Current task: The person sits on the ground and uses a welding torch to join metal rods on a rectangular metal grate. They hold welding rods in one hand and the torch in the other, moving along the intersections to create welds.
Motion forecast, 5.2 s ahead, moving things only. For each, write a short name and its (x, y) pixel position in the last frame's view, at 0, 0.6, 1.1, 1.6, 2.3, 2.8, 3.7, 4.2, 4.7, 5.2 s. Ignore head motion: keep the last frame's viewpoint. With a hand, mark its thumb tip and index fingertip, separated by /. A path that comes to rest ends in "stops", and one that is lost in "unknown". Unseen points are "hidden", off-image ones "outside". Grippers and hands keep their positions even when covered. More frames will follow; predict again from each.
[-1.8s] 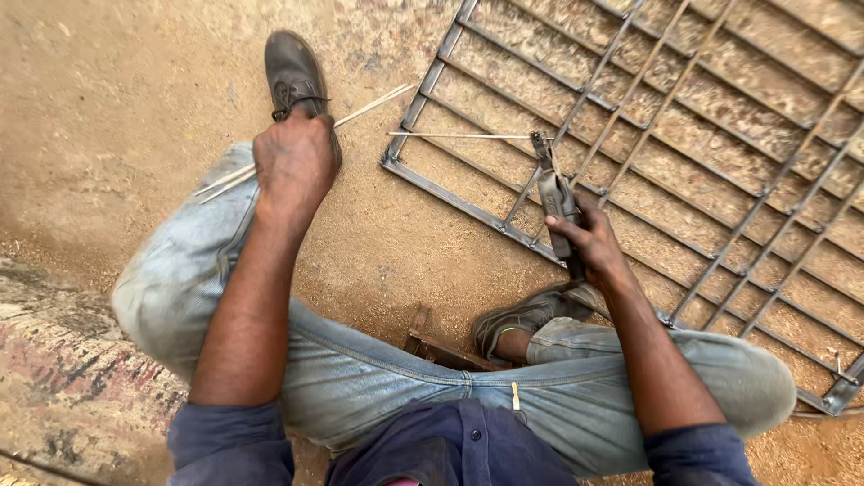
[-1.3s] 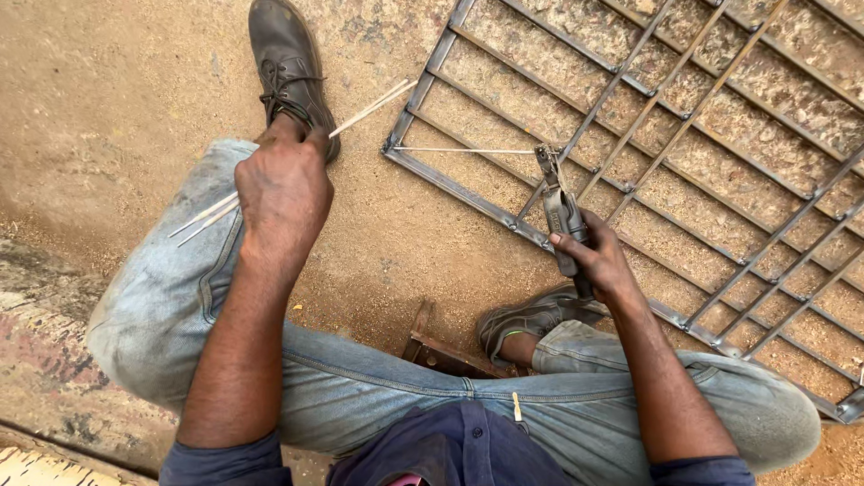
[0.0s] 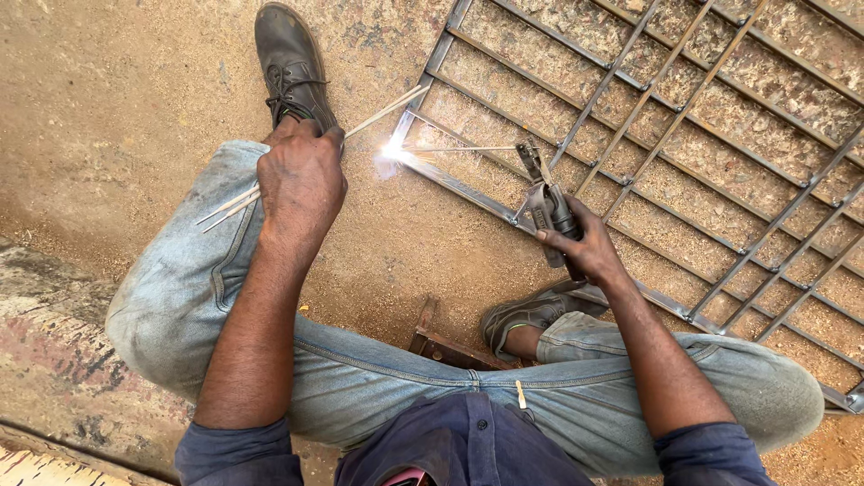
welding torch (electrode holder): (549, 211) (554, 210) (591, 184) (609, 163) (464, 214) stops
bunch of welding rods: (311, 157) (315, 153) (312, 142) (307, 104) (281, 102) (311, 106) (317, 112) stops
left hand: (324, 163)/(335, 140) (326, 164)/(334, 140) (324, 147)/(331, 128) (314, 114)/(310, 83) (286, 102)/(291, 78) (319, 116)/(324, 90) (332, 121)/(329, 97) (329, 127)/(328, 103) (327, 121)/(328, 102) (335, 124)/(330, 102)
right hand: (539, 238)/(565, 196) (549, 221)/(569, 204) (590, 193)/(590, 174) (614, 175)/(596, 161) (463, 241)/(486, 228) stops

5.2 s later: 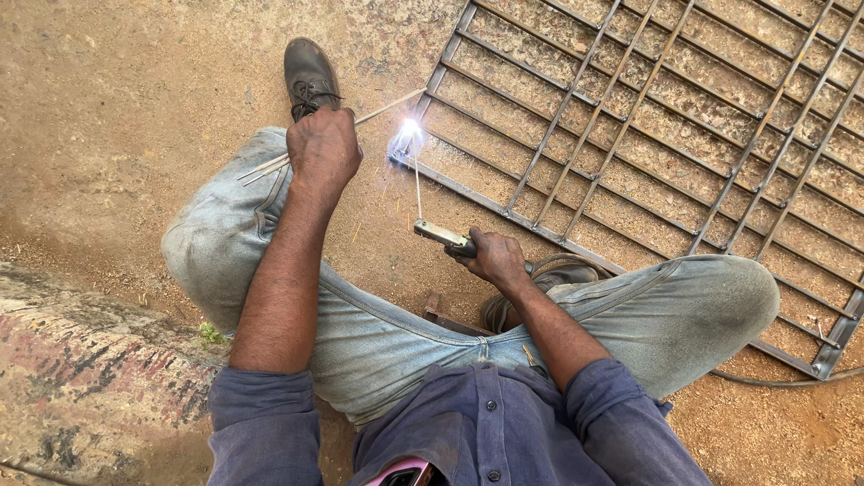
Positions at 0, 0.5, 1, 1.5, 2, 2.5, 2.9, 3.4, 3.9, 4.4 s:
welding torch (electrode holder): (447, 238) (447, 237) (449, 236) (448, 235) (464, 203) (459, 207) stops
right hand: (455, 260)/(471, 244) (455, 259)/(473, 247) (457, 258)/(476, 246) (455, 253)/(476, 246) (468, 220)/(493, 212) (461, 227)/(485, 215) (463, 226)/(483, 209) stops

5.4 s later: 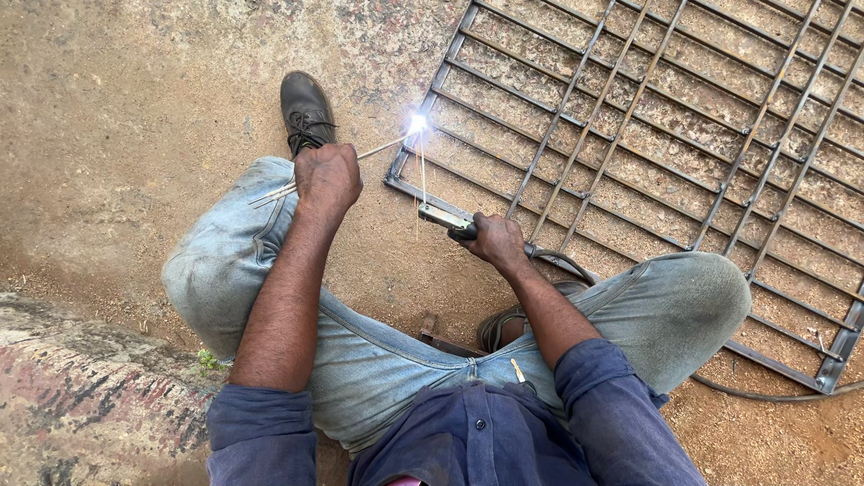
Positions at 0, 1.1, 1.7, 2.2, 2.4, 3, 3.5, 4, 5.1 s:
welding torch (electrode holder): (451, 221) (450, 218) (486, 184) (614, 79) (575, 50) (482, 139) (478, 177) (466, 191) (462, 189)
bunch of welding rods: (331, 169) (333, 163) (332, 132) (338, 90) (323, 108) (321, 139) (337, 154) (339, 160) (342, 171)
left hand: (345, 174)/(339, 162) (345, 165)/(346, 165) (358, 130)/(353, 120) (365, 88)/(363, 82) (346, 106)/(341, 103) (331, 144)/(334, 138) (349, 154)/(357, 147) (351, 163)/(353, 155) (354, 172)/(355, 162)
right hand: (452, 240)/(475, 229) (451, 236)/(471, 231) (477, 200)/(504, 200) (574, 68)/(587, 64) (536, 80)/(557, 63) (475, 163)/(503, 150) (478, 199)/(501, 188) (469, 215)/(489, 198) (468, 212)/(485, 196)

